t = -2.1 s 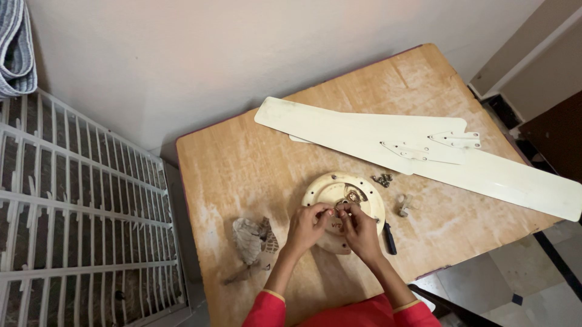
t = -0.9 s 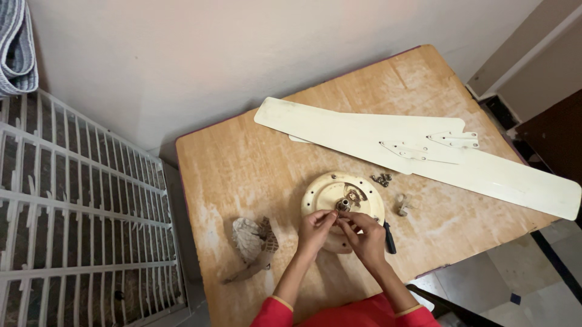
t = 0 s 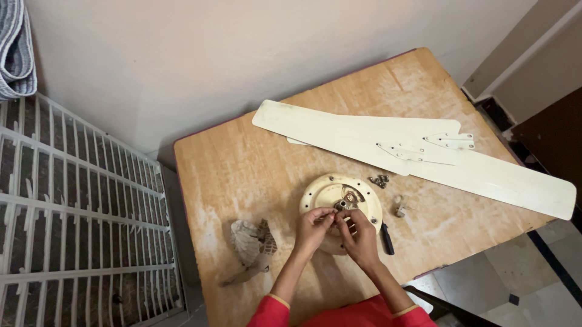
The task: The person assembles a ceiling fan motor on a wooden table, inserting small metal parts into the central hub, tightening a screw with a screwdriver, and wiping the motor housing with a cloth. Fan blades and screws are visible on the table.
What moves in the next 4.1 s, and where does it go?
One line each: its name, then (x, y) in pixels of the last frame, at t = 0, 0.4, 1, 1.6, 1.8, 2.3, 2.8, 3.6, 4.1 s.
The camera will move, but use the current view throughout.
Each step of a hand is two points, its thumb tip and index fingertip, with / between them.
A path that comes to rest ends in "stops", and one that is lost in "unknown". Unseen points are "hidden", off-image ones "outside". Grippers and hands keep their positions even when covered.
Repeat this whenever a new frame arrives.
right hand: (339, 220)/(339, 216) (341, 218)/(340, 210) (341, 219)/(340, 213) (342, 221)/(339, 210) (343, 218)/(342, 207) (344, 219)/(333, 206) (342, 211)/(346, 208) (342, 217)/(341, 211) (333, 212)/(336, 210)

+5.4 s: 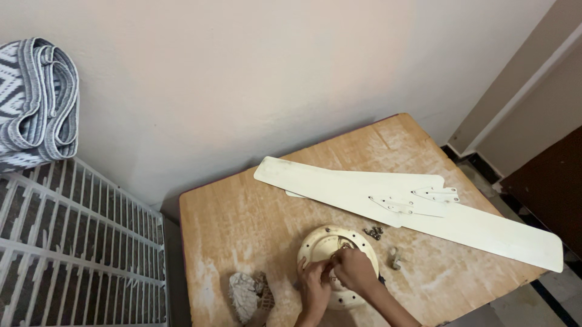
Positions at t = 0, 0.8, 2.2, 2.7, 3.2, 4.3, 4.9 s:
right hand: (338, 263)/(336, 266) (336, 265)/(335, 261) (338, 274)/(336, 264) (340, 265)/(338, 270) (358, 261)/(351, 265) (341, 268)/(341, 264) (335, 265)/(340, 270)

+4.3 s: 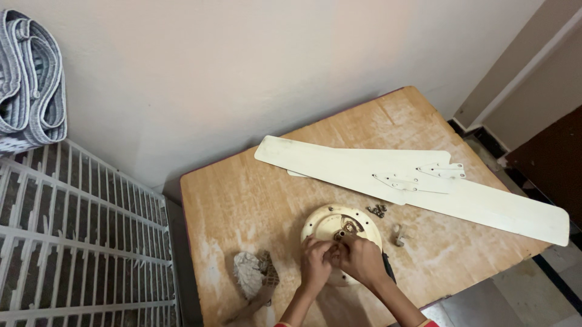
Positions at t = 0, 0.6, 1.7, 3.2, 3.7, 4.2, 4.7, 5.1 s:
right hand: (341, 247)/(341, 242) (336, 244)/(340, 249) (342, 249)/(349, 252) (348, 246)/(346, 237) (347, 252)/(347, 243) (343, 244)/(347, 245) (351, 249)/(352, 243) (346, 237)/(345, 227)

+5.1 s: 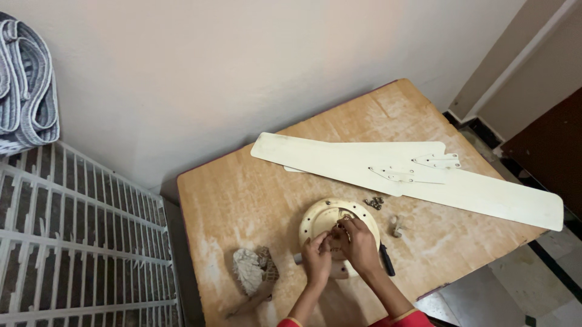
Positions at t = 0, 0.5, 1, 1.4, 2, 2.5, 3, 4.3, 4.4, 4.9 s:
grey cylindrical capacitor with wires: (299, 258) (302, 254) (302, 252) (309, 271) (326, 276) (330, 275) (342, 278) (345, 268) stops
left hand: (325, 240)/(326, 231) (333, 244)/(334, 236) (337, 241)/(336, 239) (335, 238)/(335, 234) (339, 233)/(338, 232) (337, 235)/(336, 234) (336, 229)/(337, 216) (332, 231)/(339, 224) (332, 233)/(338, 225) (335, 227)/(342, 226)
right hand: (341, 231)/(341, 221) (342, 240)/(338, 223) (341, 239)/(336, 222) (344, 238)/(337, 221) (345, 250)/(345, 238) (337, 243)/(344, 234) (338, 243)/(343, 235) (347, 246)/(345, 231) (348, 248)/(345, 233) (342, 239)/(344, 236)

